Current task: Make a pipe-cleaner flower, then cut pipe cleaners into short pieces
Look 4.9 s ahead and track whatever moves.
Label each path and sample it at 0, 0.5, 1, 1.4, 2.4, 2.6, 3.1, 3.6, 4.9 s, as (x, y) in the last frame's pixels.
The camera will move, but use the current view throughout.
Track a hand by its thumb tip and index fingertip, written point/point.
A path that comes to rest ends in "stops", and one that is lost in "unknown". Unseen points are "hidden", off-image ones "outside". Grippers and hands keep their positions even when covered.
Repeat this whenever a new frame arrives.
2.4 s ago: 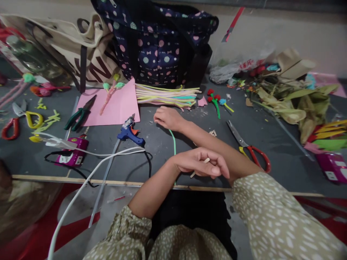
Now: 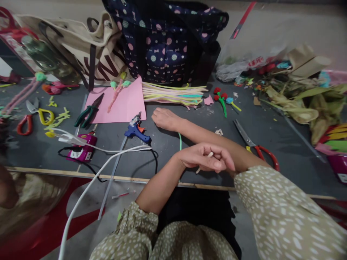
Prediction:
left hand: (224, 167)/(232, 169) (226, 169)/(234, 171) (223, 166)/(231, 167) (224, 168)/(233, 169) (223, 167)/(233, 166) (225, 168)/(234, 168) (224, 166)/(232, 165) (225, 166)/(231, 164) (224, 159)/(227, 158)
right hand: (156, 120)/(155, 121) (157, 121)/(158, 123) (158, 116)/(157, 117) (157, 121)/(158, 123) (168, 119)/(167, 120) (172, 121)/(172, 123) (181, 112)/(179, 114) (228, 98)/(231, 97) (216, 106)/(210, 106)

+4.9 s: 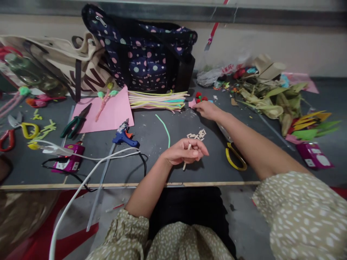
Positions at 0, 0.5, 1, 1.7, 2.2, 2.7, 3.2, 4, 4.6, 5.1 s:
scissors with red and yellow handles: (229, 143) (229, 143) (229, 143) (229, 143) (229, 143) (229, 143) (229, 143) (229, 143) (232, 142) (233, 164)
short cream stick: (187, 156) (187, 155) (188, 155) (188, 155) (188, 153) (186, 152) (188, 150) (196, 137) (187, 129) (187, 129)
left hand: (200, 155)/(206, 155) (200, 154)/(205, 153) (201, 153)/(206, 153) (202, 153)/(206, 153) (200, 151)/(206, 151) (197, 142)/(202, 145) (189, 134)/(195, 128) (201, 138)/(198, 138) (187, 131)/(188, 131) (187, 131)/(188, 131)
right hand: (199, 109)/(193, 110) (198, 109)/(196, 108) (196, 113)/(196, 114) (197, 113)/(196, 115) (188, 107)/(187, 107) (192, 105)/(189, 106) (202, 96)/(200, 100) (196, 128)/(195, 132) (232, 151)/(236, 141) (224, 169)/(218, 159)

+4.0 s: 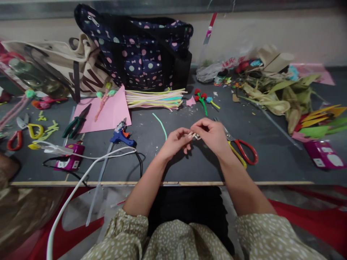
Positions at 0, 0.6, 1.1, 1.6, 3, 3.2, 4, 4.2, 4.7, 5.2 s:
scissors with red and yellow handles: (232, 140) (231, 140) (228, 163) (215, 160) (208, 148) (208, 147) (206, 147) (214, 143) (230, 135) (233, 138)
short cream stick: (191, 136) (182, 128) (182, 128) (185, 128) (188, 133) (187, 134) (184, 133) (177, 128) (166, 122) hidden
left hand: (194, 137)/(193, 137) (182, 130)/(183, 129) (181, 129)/(183, 130) (186, 130)/(187, 130) (190, 135)/(189, 141) (189, 135)/(187, 141) (186, 133)/(185, 138) (181, 130)/(181, 133) (173, 122)/(172, 123) (172, 109)/(174, 109)
right hand: (190, 127)/(190, 131) (231, 150)/(236, 140) (219, 169)/(214, 158) (207, 163)/(204, 161) (199, 152)/(204, 159) (200, 146)/(203, 155) (196, 141)/(199, 153) (210, 135)/(204, 147) (234, 126)/(220, 132) (229, 131)/(218, 135)

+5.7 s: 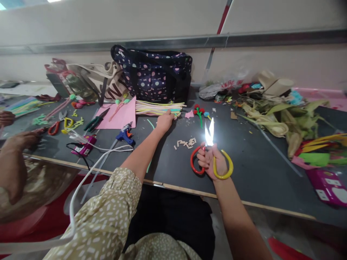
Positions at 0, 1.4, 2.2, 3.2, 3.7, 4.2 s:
scissors with red and yellow handles: (210, 149) (212, 147) (219, 139) (214, 130) (213, 128) (198, 133)
pile of small cream pieces: (185, 144) (185, 144) (185, 144) (175, 143) (168, 132) (168, 132)
left hand: (173, 117)/(173, 119) (172, 119)/(173, 120) (177, 144)/(179, 139) (187, 148)/(186, 146) (164, 127)/(164, 124) unknown
right hand: (213, 143)/(203, 145) (214, 143)/(206, 144) (227, 134)/(212, 136) (222, 125)/(208, 127) (204, 130)/(203, 126) (193, 136)/(195, 130)

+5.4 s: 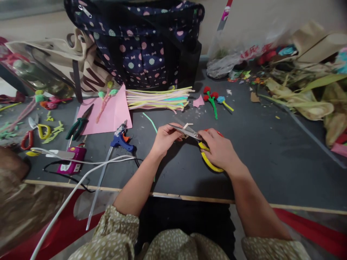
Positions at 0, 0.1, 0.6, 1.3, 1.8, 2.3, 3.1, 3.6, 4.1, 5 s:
scissors with red and yellow handles: (201, 140) (201, 140) (200, 143) (197, 143) (197, 144) (209, 137) (212, 139) (212, 144) (210, 141) (201, 141)
short cream stick: (184, 128) (184, 128) (183, 128) (181, 129) (179, 127) (162, 121) (160, 112) (166, 115) (162, 121) (170, 120)
left hand: (184, 132)/(183, 130) (184, 132)/(183, 130) (184, 131)/(183, 130) (181, 133)/(181, 132) (184, 133)/(182, 134) (166, 119)/(165, 122) (163, 114)/(163, 115) (171, 119)/(171, 121) (168, 128)/(169, 121) (175, 122)/(177, 123)
right hand: (202, 146)/(198, 136) (203, 147)/(198, 136) (201, 148)/(197, 139) (199, 149)/(196, 141) (202, 150)/(198, 142) (211, 143)/(210, 136) (217, 145)/(214, 142) (221, 149)/(214, 144) (215, 148)/(207, 138) (206, 148)/(197, 138)

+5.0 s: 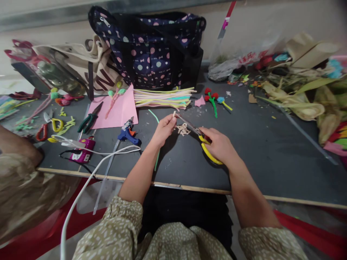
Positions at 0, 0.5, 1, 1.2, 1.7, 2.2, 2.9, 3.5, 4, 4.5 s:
scissors with red and yellow handles: (201, 136) (200, 137) (199, 137) (199, 138) (199, 138) (196, 139) (192, 139) stops
short cream stick: (173, 116) (177, 115) (182, 119) (182, 120) (182, 120) (181, 120) (179, 122) stops
left hand: (178, 117)/(180, 119) (178, 118)/(176, 122) (182, 122)/(180, 126) (182, 122)/(181, 126) (183, 122)/(180, 127) (183, 122)/(179, 128) (181, 124)/(178, 129) (181, 124)/(179, 129) (180, 125)/(179, 130) (178, 126)/(179, 129)
right hand: (206, 142)/(197, 133) (205, 142)/(196, 133) (204, 143)/(195, 133) (203, 143)/(195, 133) (203, 144)/(196, 137) (198, 143)/(196, 140) (195, 143)/(192, 140) stops

